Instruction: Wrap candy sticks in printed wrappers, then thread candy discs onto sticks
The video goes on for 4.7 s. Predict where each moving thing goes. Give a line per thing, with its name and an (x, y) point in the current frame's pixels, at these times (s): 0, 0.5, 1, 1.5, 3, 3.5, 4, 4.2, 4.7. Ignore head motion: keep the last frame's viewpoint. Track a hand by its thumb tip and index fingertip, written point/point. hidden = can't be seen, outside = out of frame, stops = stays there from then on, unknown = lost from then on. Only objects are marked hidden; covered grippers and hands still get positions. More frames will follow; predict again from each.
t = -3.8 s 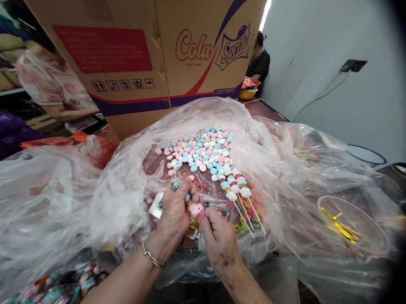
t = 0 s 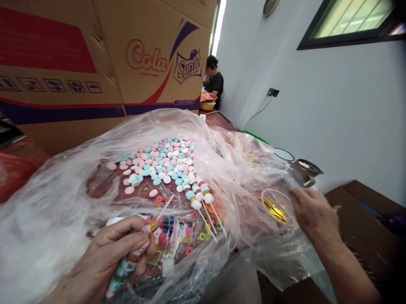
candy stick in printed wrapper: hidden (161, 261) (152, 260) (136, 271) (95, 256) hidden hidden hidden hidden
clear printed wrapper: hidden hidden hidden hidden hidden (137, 236) (130, 241) (145, 241) (150, 242)
gold twist tie: hidden (180, 224) (169, 220) hidden hidden hidden hidden hidden hidden
right hand: (292, 194)/(287, 196) (185, 224)/(178, 234) (175, 226)/(171, 235) (167, 258)/(169, 260) (124, 268)/(121, 279) (163, 221)/(158, 223) (156, 215)/(155, 224) (156, 221)/(152, 231) (162, 222)/(164, 235)

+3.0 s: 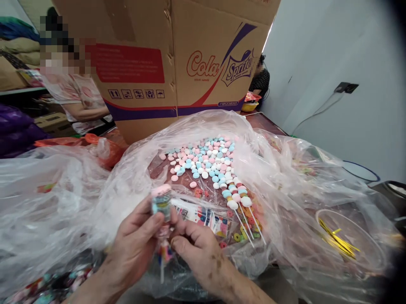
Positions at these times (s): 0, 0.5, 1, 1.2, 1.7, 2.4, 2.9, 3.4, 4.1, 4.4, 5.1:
candy stick with blue, white and yellow discs: (228, 197) (228, 197) (228, 197) (228, 197) (228, 197) (228, 197) (228, 197) (228, 197) (227, 206) (216, 217) (217, 225)
clear printed wrapper: hidden (180, 216) (178, 217) (190, 221) (194, 223) (196, 227) (196, 231) (195, 229) (179, 216) (179, 224) (180, 229)
right hand: (177, 236)/(174, 243) (201, 211)/(196, 211) (199, 202)/(197, 210) (200, 207)/(196, 215) (206, 210)/(205, 222) (209, 213)/(209, 226) (208, 215)/(213, 231) (233, 209)/(232, 214) (254, 222)/(246, 217) (252, 224)/(239, 220) (254, 224)/(243, 223)

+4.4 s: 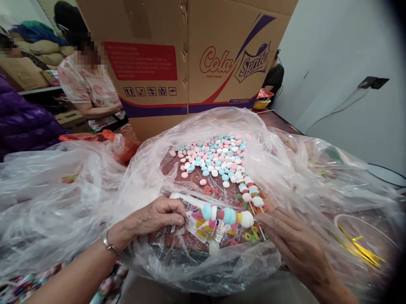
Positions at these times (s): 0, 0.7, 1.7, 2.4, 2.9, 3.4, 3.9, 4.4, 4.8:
candy stick with blue, white and yellow discs: (227, 215) (228, 223) (224, 228) (220, 230) (215, 230) (211, 233) (208, 234) stops
clear printed wrapper: (190, 220) (192, 224) (194, 225) (195, 233) (194, 237) (197, 236) (199, 236) stops
left hand: (186, 223)/(183, 225) (188, 227)/(182, 228) (192, 226)/(185, 228) (196, 239)/(191, 237) (210, 247)/(213, 238) (207, 260)/(203, 239) (202, 254)/(209, 241) (202, 245)/(210, 237) (202, 248)/(213, 235)
right hand: (267, 224)/(253, 219) (268, 224)/(257, 222) (261, 225)/(251, 225) (254, 227)/(246, 229) (247, 228)/(239, 229) (245, 230)/(236, 230) (240, 235)/(235, 241) (232, 231)/(231, 238) (235, 235)/(233, 244)

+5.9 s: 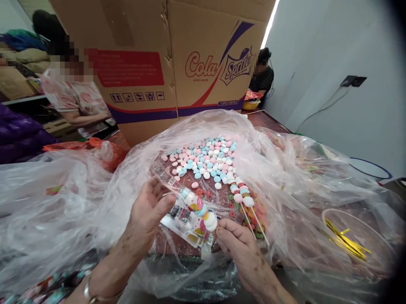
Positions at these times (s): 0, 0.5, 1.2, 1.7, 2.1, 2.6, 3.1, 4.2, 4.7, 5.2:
candy stick with blue, white and yellow discs: (199, 209) (192, 213) (189, 200) (185, 191) (189, 189) (189, 189) (206, 194) (204, 231) (201, 227) (197, 222)
clear printed wrapper: (187, 198) (182, 204) (186, 195) (183, 189) (188, 187) (189, 187) (206, 192) (207, 225) (204, 222) (201, 218)
left hand: (174, 194)/(166, 180) (182, 172)/(176, 184) (203, 187)/(197, 197) (205, 191)/(203, 206) (211, 200)/(215, 202) (214, 207)/(224, 225) unknown
right hand: (213, 227)/(218, 242) (217, 232)/(211, 238) (198, 220)/(199, 236) (208, 227)/(203, 239) (205, 229)/(203, 245) (207, 227)/(195, 226) (205, 215)/(203, 224) (219, 241)/(223, 241) (333, 229)/(331, 231) (356, 238)/(344, 234)

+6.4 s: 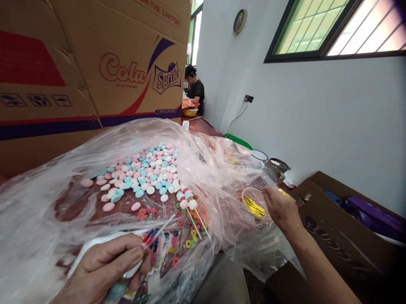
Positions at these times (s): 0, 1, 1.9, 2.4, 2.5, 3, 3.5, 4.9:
candy stick with blue, white and yellow discs: (127, 274) (132, 281) (113, 299) outside outside (119, 293) (132, 277) hidden
clear printed wrapper: (129, 270) (132, 281) (113, 299) outside outside (119, 294) (132, 280) hidden
gold twist tie: (264, 191) (150, 234) hidden hidden hidden hidden hidden hidden
left hand: (152, 247)/(146, 267) (152, 233)/(150, 241) (158, 267)/(155, 265) (141, 283)/(153, 279) (140, 276)/(154, 272) (149, 240)/(156, 237) (72, 237)/(119, 253) outside
right hand: (265, 192)/(262, 195) (158, 235)/(157, 246) (153, 258)/(154, 260) (150, 264)/(152, 269) (151, 257)/(152, 264) (156, 228)/(154, 239) (145, 231)/(145, 243) (127, 254)/(134, 264)

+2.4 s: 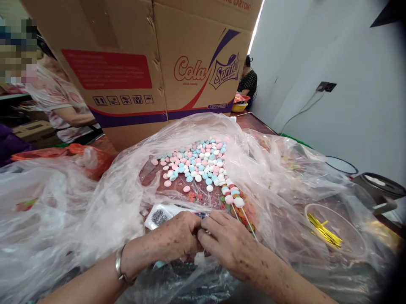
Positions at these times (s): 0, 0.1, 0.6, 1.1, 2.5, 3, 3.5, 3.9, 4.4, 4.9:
candy stick with blue, white and yellow discs: (171, 256) (172, 256) (183, 251) (197, 243) hidden hidden hidden hidden hidden hidden
candy stick with white, blue and red discs: (226, 192) (226, 192) (226, 192) (226, 192) (226, 192) (226, 192) (226, 192) (226, 192) (226, 192) (216, 197)
clear printed wrapper: (171, 256) (172, 256) (183, 252) (197, 245) hidden hidden hidden hidden hidden hidden
clear printed wrapper: hidden hidden hidden hidden (170, 226) (189, 231) (187, 234) (190, 236) (184, 233) (166, 215)
left hand: (194, 251)/(204, 253) (193, 246)/(205, 248) (200, 220)/(206, 220) (167, 196)/(189, 220) (145, 279)/(149, 241) (190, 240)/(186, 242) (185, 235)/(180, 246) (183, 236)/(177, 257) (177, 233)/(175, 246) (161, 218)/(160, 231)
right hand: (203, 240)/(203, 245) (203, 234)/(203, 241) (207, 212)/(204, 220) (203, 210)/(202, 221) (186, 224)/(188, 235) (203, 224)/(200, 231) (200, 223)/(206, 242) (202, 222)/(208, 242) (241, 213)/(235, 214) (244, 218)/(240, 219)

